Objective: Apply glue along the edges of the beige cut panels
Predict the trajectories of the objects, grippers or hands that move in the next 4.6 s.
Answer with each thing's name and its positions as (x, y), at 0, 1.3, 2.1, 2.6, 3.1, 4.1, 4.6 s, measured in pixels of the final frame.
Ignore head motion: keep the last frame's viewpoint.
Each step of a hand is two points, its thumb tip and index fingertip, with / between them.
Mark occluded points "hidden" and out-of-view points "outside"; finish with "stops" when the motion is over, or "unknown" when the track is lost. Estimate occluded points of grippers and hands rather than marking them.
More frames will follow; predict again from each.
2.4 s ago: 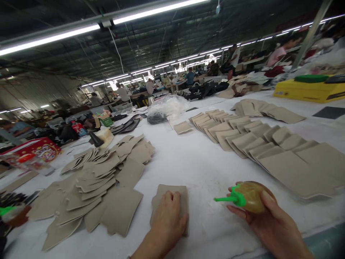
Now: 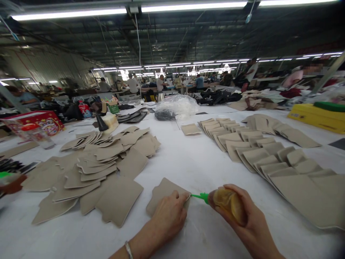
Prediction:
glue squeeze bottle with green nozzle: (226, 204) (225, 228) (226, 222) (223, 222) (225, 206) (229, 219) (230, 224)
right hand: (220, 205)/(225, 189) (221, 223)/(223, 205) (220, 226)/(223, 206) (219, 218)/(221, 200) (218, 204)/(225, 187) (224, 220)/(229, 203) (225, 225)/(229, 208)

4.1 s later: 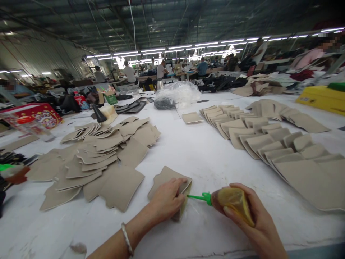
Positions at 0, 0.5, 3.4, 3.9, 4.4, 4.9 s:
glue squeeze bottle with green nozzle: (231, 204) (231, 208) hidden hidden (265, 198) (255, 193)
beige cut panel: (170, 191) (171, 191) (195, 117) stops
beige cut panel: (133, 153) (133, 153) (133, 153) (132, 158) (174, 183) (169, 179)
left hand: (179, 195)/(189, 181) (179, 195)/(188, 181) (143, 164)/(135, 150) (144, 161)/(146, 153) (184, 196)/(182, 185) (181, 186)/(182, 185)

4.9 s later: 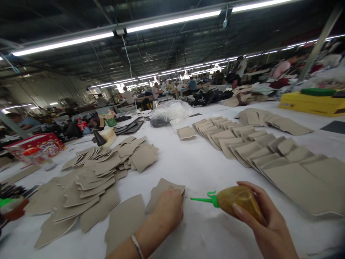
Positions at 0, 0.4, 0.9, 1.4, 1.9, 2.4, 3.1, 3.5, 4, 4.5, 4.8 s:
glue squeeze bottle with green nozzle: (239, 203) (215, 196) (214, 192) (214, 197) (217, 200) (215, 198) (215, 209) (215, 212) (215, 216) (214, 199) (216, 195)
left hand: (177, 204)/(178, 203) (178, 202)/(188, 190) (178, 202)/(187, 193) stops
right hand: (235, 202)/(241, 185) (209, 198)/(214, 179) (208, 194)/(212, 178) (208, 197)/(212, 181) (211, 201)/(214, 185) (210, 199)/(213, 183) (210, 212)/(213, 195) (210, 217)/(212, 198) (211, 214)/(213, 195) (210, 201)/(214, 187) (213, 196)/(216, 182)

